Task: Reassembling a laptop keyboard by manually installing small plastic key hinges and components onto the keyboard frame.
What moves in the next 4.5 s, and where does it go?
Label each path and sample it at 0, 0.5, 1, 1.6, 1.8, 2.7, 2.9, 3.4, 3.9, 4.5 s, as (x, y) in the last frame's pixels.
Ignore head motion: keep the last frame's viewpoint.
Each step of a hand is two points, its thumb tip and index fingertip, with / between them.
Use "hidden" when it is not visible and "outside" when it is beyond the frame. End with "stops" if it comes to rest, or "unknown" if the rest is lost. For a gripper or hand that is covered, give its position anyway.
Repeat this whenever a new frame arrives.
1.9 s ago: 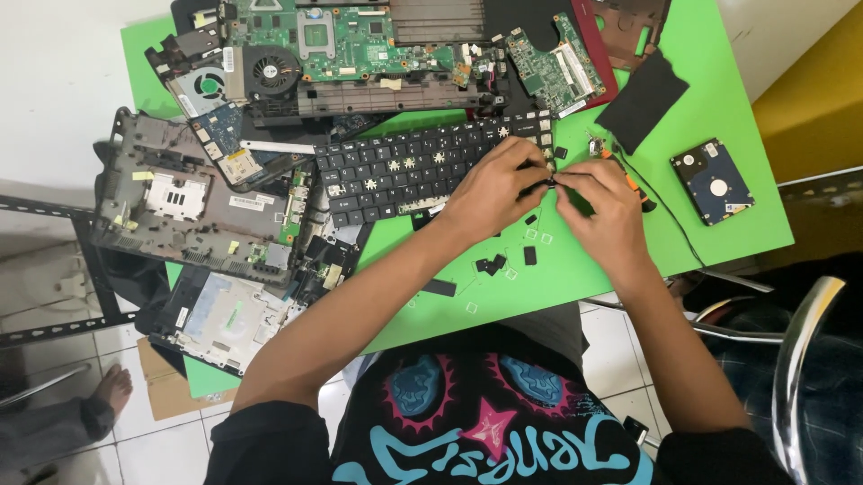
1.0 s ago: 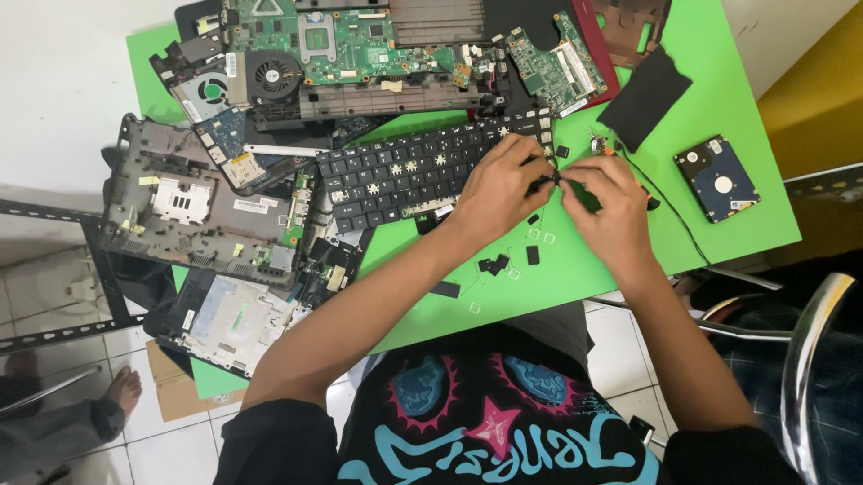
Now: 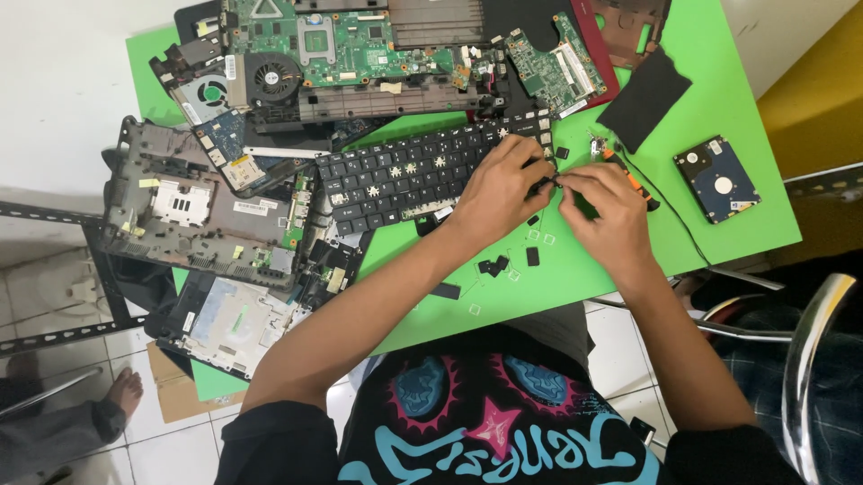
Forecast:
left hand: (549, 180)/(548, 178) (549, 181)/(544, 183) (542, 186)/(545, 190) (527, 176)/(538, 190) (536, 187)/(549, 180) (513, 204)/(556, 158) (525, 206)/(554, 165) (540, 183)/(550, 167) (549, 188)/(558, 185) (552, 187)/(550, 190)

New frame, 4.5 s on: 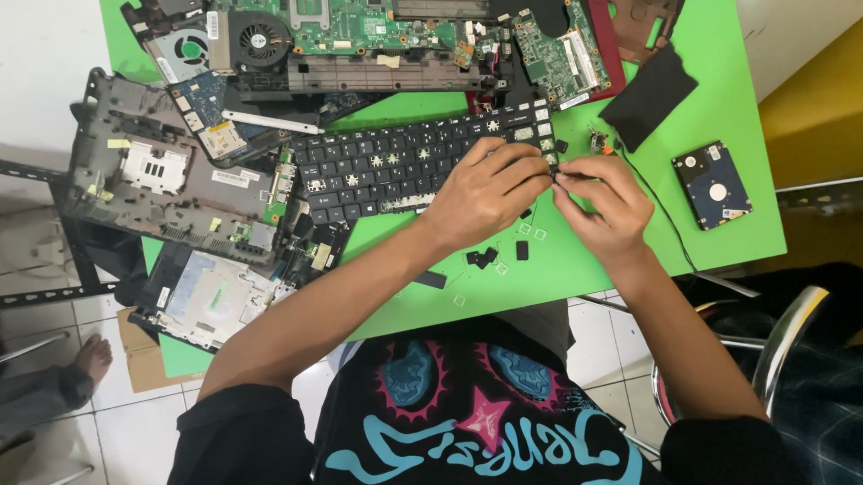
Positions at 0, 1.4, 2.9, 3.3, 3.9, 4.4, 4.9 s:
small black keycap: (488, 224) (488, 224) (488, 224) (488, 224) (488, 224) (494, 224) (545, 173)
left hand: (549, 179)/(546, 182) (549, 172)/(547, 178) (522, 175)/(539, 165) (467, 186)/(466, 169) (469, 183)/(472, 168) (468, 178)/(462, 171) (463, 179)/(475, 162)
right hand: (552, 175)/(561, 182) (553, 171)/(559, 185) (552, 171)/(558, 179) (543, 193)/(545, 184) (551, 214)/(545, 205) (491, 235)/(497, 218) (543, 185)/(544, 167)

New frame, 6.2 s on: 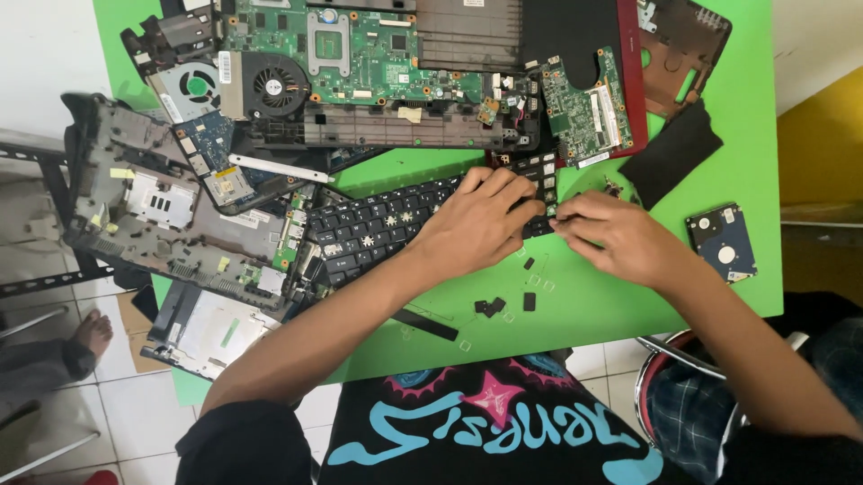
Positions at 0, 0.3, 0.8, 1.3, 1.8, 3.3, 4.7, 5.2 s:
left hand: (521, 221)/(531, 209) (521, 223)/(529, 210) (518, 225)/(527, 212) (517, 231)/(528, 215) (511, 211)/(524, 220) (512, 215)/(523, 224) (527, 234)/(543, 222) (528, 239)/(536, 228)
right hand: (564, 237)/(560, 233) (559, 239)/(561, 236) (560, 250)/(561, 245) (556, 251)/(564, 239) (559, 240)/(560, 241) (534, 249)/(535, 246) (567, 225)/(568, 217) (562, 232)/(564, 227)

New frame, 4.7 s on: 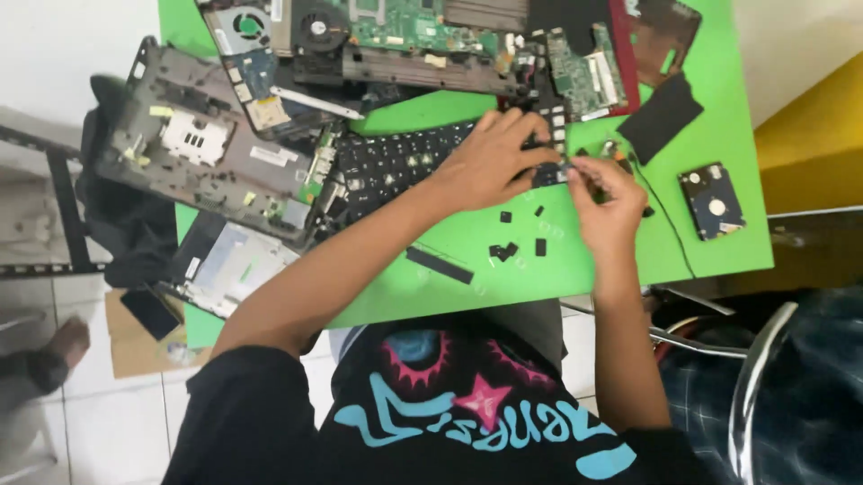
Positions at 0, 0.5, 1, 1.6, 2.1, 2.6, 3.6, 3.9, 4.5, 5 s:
right hand: (570, 173)/(572, 161) (565, 179)/(568, 171) (561, 178)/(566, 172) (561, 187)/(568, 166) (566, 187)/(565, 175) (563, 186)/(564, 172) (570, 186)/(561, 170) (570, 187)/(561, 170) (571, 186)/(562, 174) (577, 191)/(562, 185)

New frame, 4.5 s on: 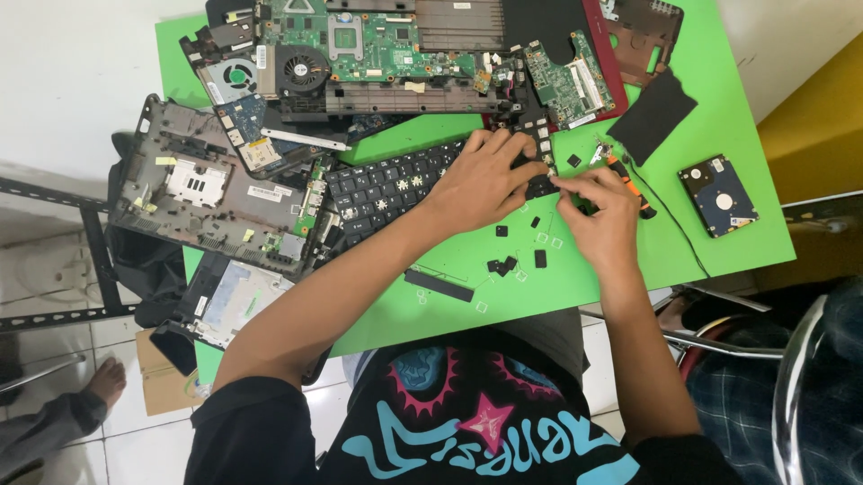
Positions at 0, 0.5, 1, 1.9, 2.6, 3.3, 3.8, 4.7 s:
left hand: (529, 182)/(536, 172) (530, 183)/(535, 174) (531, 184)/(535, 174) (531, 182)/(532, 172) (531, 181)/(531, 171) (533, 185)/(535, 174) (531, 185)/(533, 175) (545, 200)/(544, 199)
right hand: (565, 193)/(553, 182) (571, 198)/(555, 193) (558, 195)/(555, 188) (558, 191)/(556, 188) (555, 196)/(556, 195) (560, 193)/(558, 189) (559, 192)/(558, 192) (561, 200)/(563, 200)

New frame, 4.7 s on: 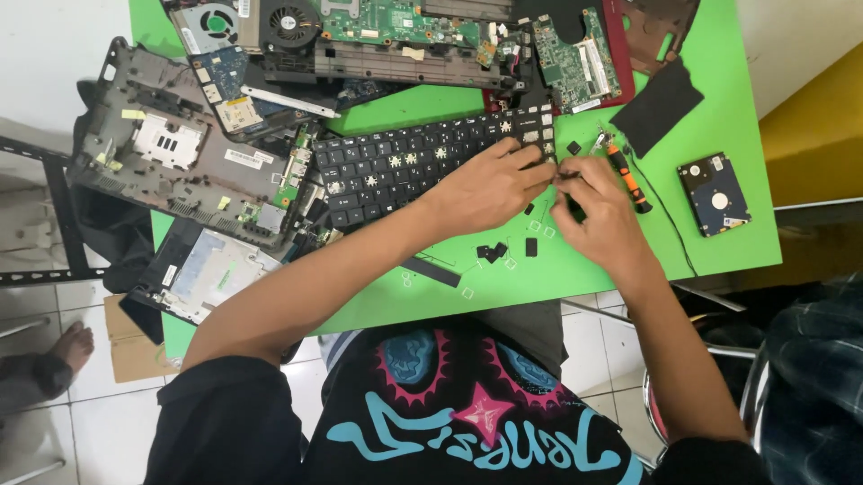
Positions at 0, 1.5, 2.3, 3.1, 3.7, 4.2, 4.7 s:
left hand: (540, 187)/(538, 186) (548, 173)/(547, 173) (554, 188)/(557, 179) (549, 189)/(564, 147) (549, 187)/(556, 145) stops
right hand: (555, 188)/(557, 188) (566, 183)/(567, 132) (566, 183)/(568, 139) (560, 181)/(566, 144) stops

